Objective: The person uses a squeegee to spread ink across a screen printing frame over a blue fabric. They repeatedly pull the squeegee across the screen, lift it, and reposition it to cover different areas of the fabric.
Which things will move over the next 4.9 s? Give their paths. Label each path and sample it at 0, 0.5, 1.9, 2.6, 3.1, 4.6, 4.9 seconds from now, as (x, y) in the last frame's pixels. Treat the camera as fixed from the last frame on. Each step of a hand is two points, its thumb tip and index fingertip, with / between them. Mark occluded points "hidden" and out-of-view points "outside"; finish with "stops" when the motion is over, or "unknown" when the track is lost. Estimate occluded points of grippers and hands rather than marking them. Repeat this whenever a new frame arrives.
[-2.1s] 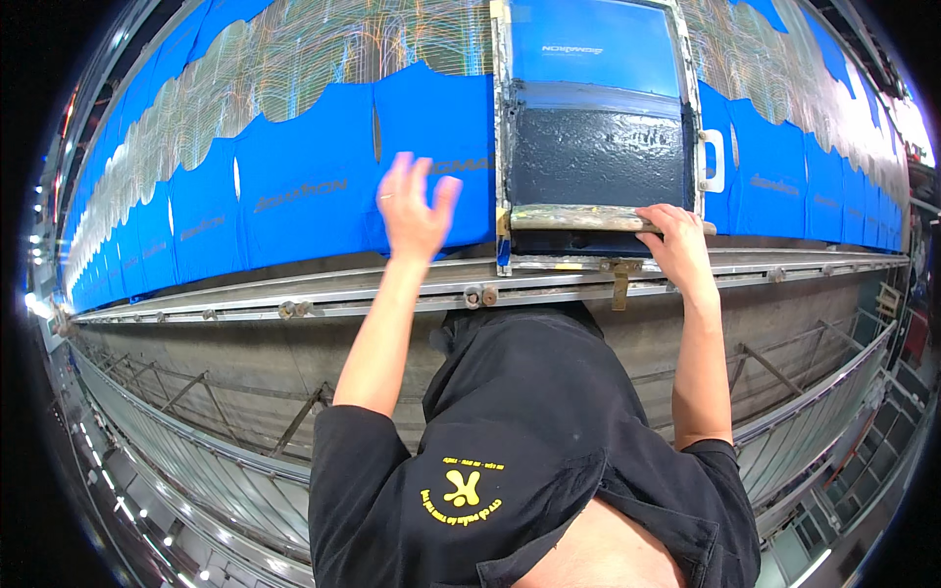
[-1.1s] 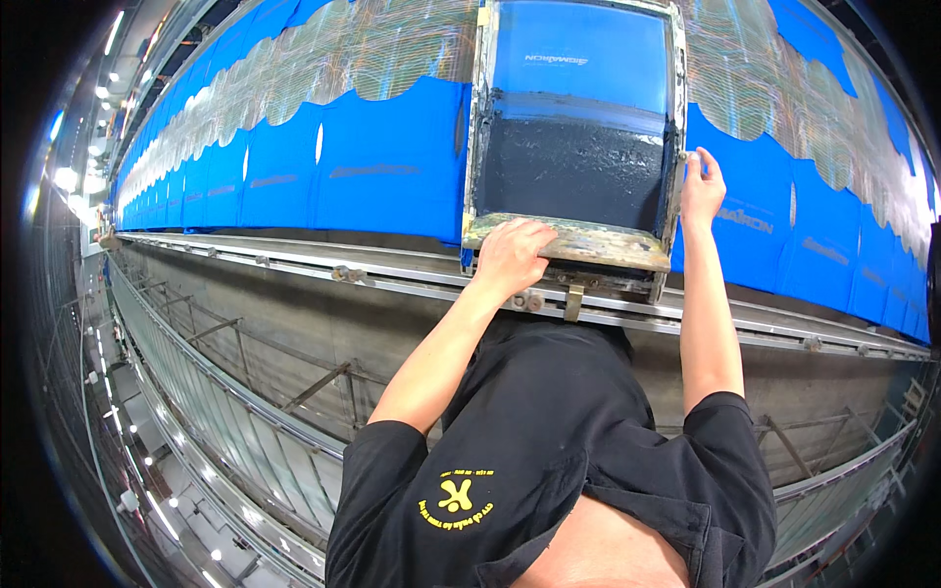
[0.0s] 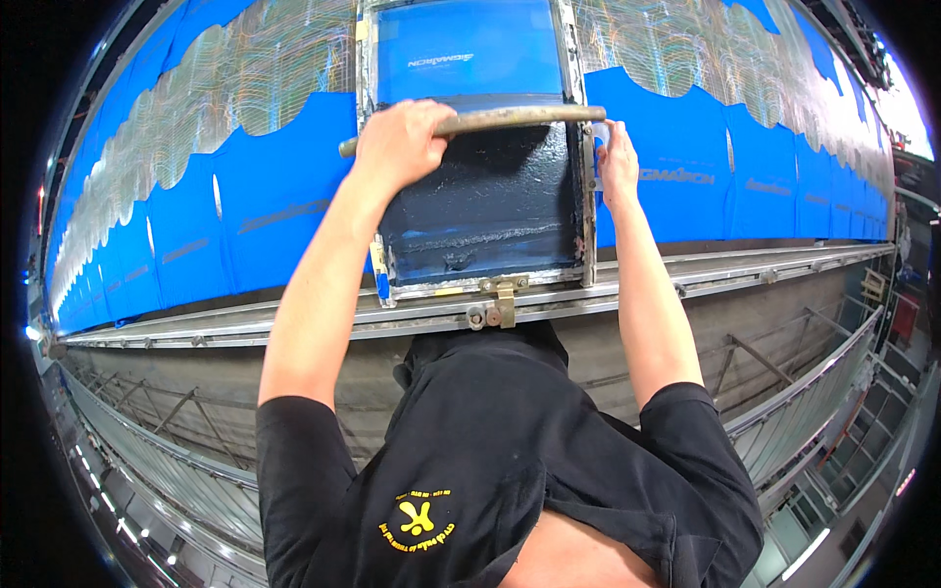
metal screen printing frame: (478, 138) (474, 138) (474, 138) (474, 138) (474, 138) (475, 116) (397, 121)
ink-stained wooden squeegee: (478, 121) (474, 105) (478, 118) (485, 213) (481, 216) (488, 242) (403, 255)
left hand: (436, 138)/(448, 117) (417, 123)/(395, 114) (425, 147)/(391, 141) (423, 235)/(409, 214) (431, 235)/(404, 224) (469, 259)/(472, 244) (386, 280)/(386, 254)
right hand: (618, 122)/(598, 122) (588, 105)/(608, 92) (538, 135)/(568, 124) (554, 218)/(561, 202) (545, 218)/(569, 205) (596, 113)/(598, 107) (522, 101)/(533, 91)

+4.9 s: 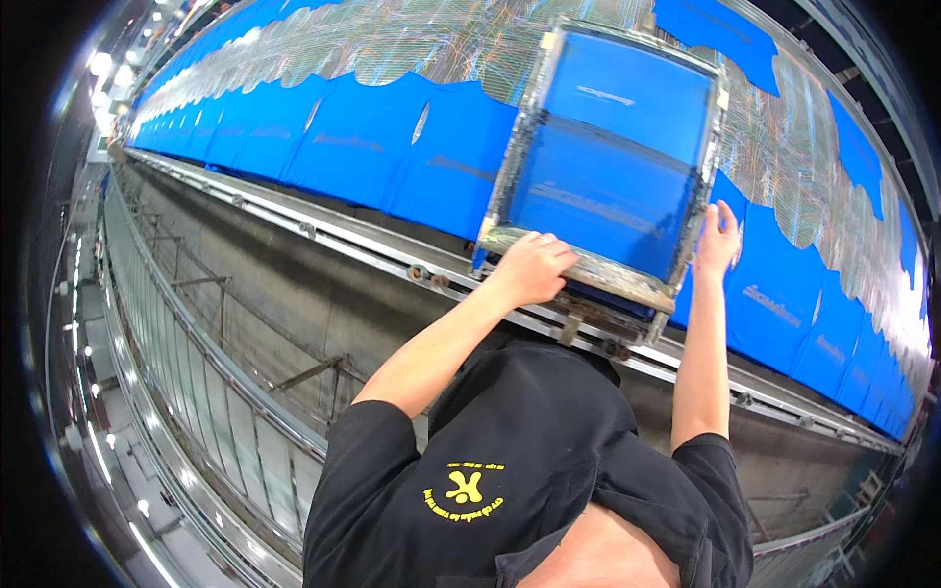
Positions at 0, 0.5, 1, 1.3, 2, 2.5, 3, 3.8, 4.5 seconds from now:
metal screen printing frame: (610, 165) (514, 145) (507, 152) (506, 145) (528, 144) (679, 207) (658, 199) stops
ink-stained wooden squeegee: (581, 269) (470, 235) (504, 142) (512, 147) (492, 247) (639, 309) (648, 301) (671, 332) (673, 334)
left hand: (553, 281)/(567, 261) (447, 242)/(464, 224) (484, 147)/(494, 135) (483, 152)/(497, 139) (459, 270)/(484, 245) (635, 324)/(638, 317) (663, 331)/(660, 327) (429, 207)/(426, 182) (429, 208)/(427, 190)
right hand: (707, 202)/(713, 198) (617, 180)/(623, 178) (623, 180)/(613, 177) (630, 183)/(614, 178) (651, 178)/(642, 178) (784, 268)/(780, 266) (710, 335)/(724, 297) (694, 371)/(693, 332) (695, 369)/(695, 330)

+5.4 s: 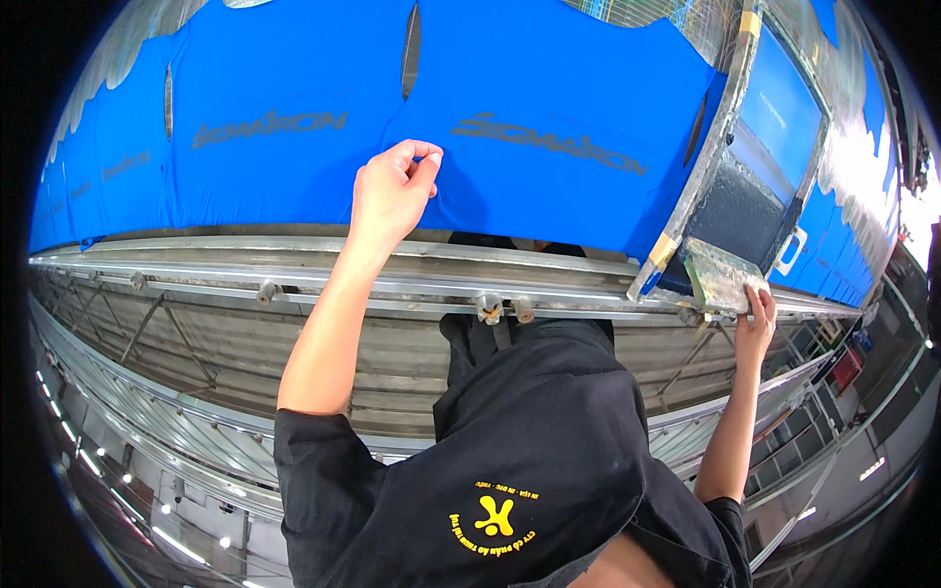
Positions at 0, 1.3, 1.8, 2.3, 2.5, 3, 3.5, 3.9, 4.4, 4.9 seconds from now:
metal screen printing frame: (753, 172) (753, 172) (753, 172) (753, 172) (753, 172) (753, 172) (753, 172) (753, 172) (753, 172) (717, 127)
ink-stained wooden squeegee: (726, 279) (722, 279) (721, 279) (720, 280) (720, 278) (721, 279) (723, 276) (730, 262) (728, 260) (728, 268)
left hand: (437, 158)/(437, 157) (437, 149)/(435, 152) (437, 151)/(436, 157) (425, 144)/(429, 145) (412, 149)/(414, 150) (439, 140)/(435, 142) (416, 223)/(407, 238) (524, 239)/(508, 204) (739, 280)/(741, 268) (705, 267)/(711, 260)
right hand: (746, 318)/(749, 286) (745, 316)/(748, 284) (741, 318)/(747, 285) (742, 318)/(747, 286) (741, 317)/(746, 285) (741, 316)/(748, 284) (744, 313)/(749, 283) (750, 300)/(755, 273) (748, 282)/(754, 265) (782, 202)/(778, 196)

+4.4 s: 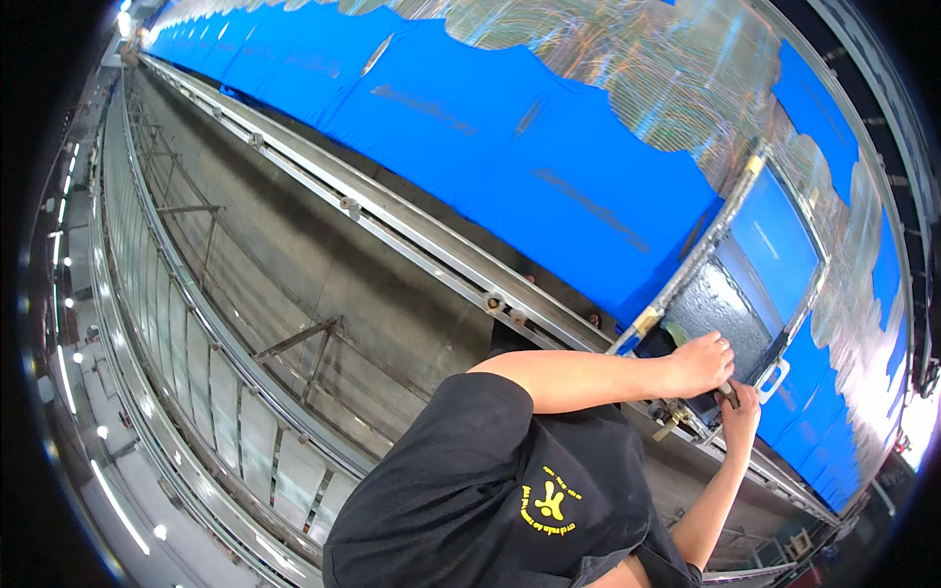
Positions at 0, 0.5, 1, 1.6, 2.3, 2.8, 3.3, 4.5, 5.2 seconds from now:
metal screen printing frame: (743, 287) (727, 277) (689, 213) (627, 180) (625, 161) stops
ink-stained wooden squeegee: (706, 367) (705, 374) (648, 325) (574, 263) (570, 244) (604, 283) (601, 294) stops
left hand: (712, 377)/(715, 367) (683, 366)/(689, 362) (607, 321)/(634, 307) (533, 263)/(556, 248) (538, 236)/(532, 219) (370, 111)/(376, 117) (384, 100)/(387, 108) (385, 100)/(369, 116) (379, 101)/(373, 108)
right hand: (722, 399)/(731, 384) (774, 353)/(772, 351) (772, 299)/(771, 296) (714, 251)/(716, 251) (597, 291)/(606, 262) (623, 314)/(626, 280) (622, 328)/(624, 288) stops

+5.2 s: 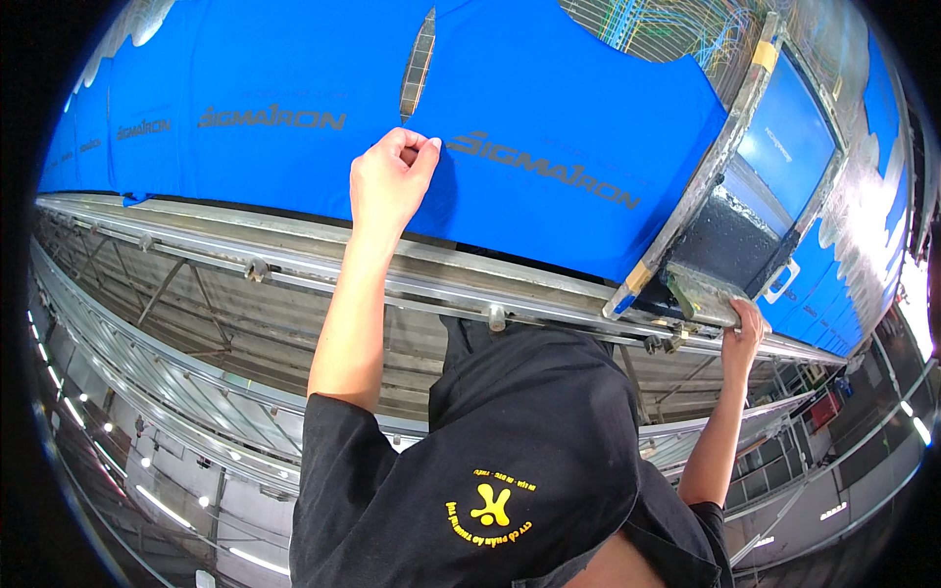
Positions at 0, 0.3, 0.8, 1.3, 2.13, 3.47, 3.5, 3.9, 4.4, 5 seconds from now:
left hand: (437, 142)/(425, 151) (439, 142)/(425, 147) (439, 141)/(423, 145) (438, 143)/(424, 147) (439, 142)/(425, 147) (431, 146)/(412, 158) (426, 142)/(408, 156) (358, 156)/(363, 188) (392, 210)/(403, 223) (466, 221)/(435, 177)
right hand: (732, 332)/(735, 303) (730, 333)/(734, 302) (732, 333)/(734, 302) (730, 332)/(734, 302) (730, 332)/(734, 302) (731, 334)/(735, 304) (731, 335)/(735, 305) (732, 330)/(735, 300) (731, 321)/(736, 296) (729, 312)/(734, 291)

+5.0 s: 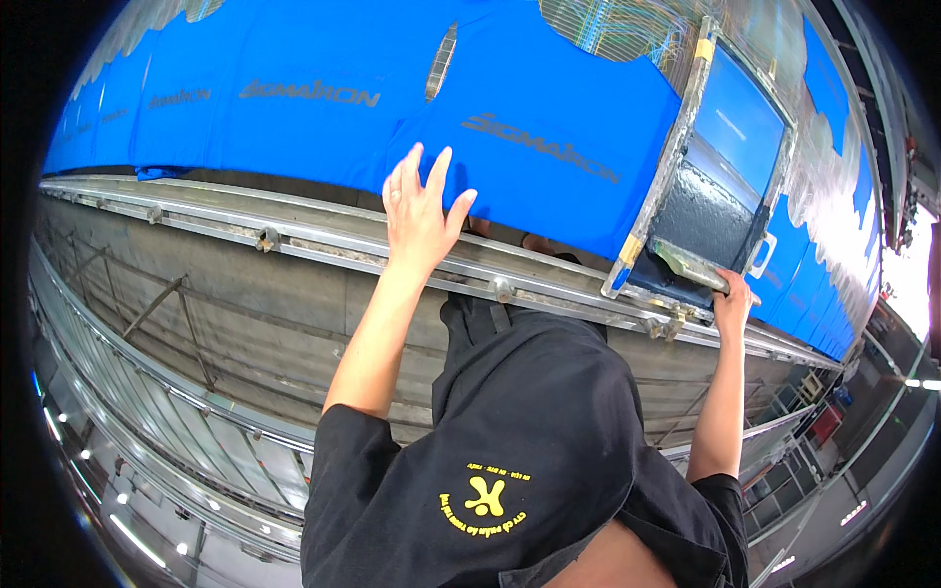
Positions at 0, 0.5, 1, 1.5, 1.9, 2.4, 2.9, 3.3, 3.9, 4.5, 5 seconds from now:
metal screen printing frame: (715, 173) (715, 173) (715, 173) (715, 173) (715, 173) (715, 173) (685, 176) (688, 184) (713, 198) stops
ink-stained wooden squeegee: (700, 270) (696, 270) (697, 269) (694, 265) (697, 265) (682, 283) (737, 220) (739, 193) (729, 186) (687, 267) (715, 249)
left hand: (473, 195)/(448, 153) (487, 168)/(465, 119) (489, 167)/(461, 116) (623, 256)/(611, 231) (672, 267)/(675, 255) (644, 283)/(662, 270) (700, 212)/(709, 197) (715, 184)/(712, 168) (707, 183)/(689, 162) (647, 263)/(650, 243) (674, 237)/(676, 221)
right hand: (719, 294)/(720, 272) (716, 295)/(717, 271) (717, 293)/(718, 270) (710, 289)/(714, 266) (706, 282)/(713, 264) (723, 296)/(722, 288) (762, 227)/(759, 217) (763, 232)/(754, 224) (757, 215)/(765, 203) (718, 285)/(719, 278) (741, 269)/(745, 268)

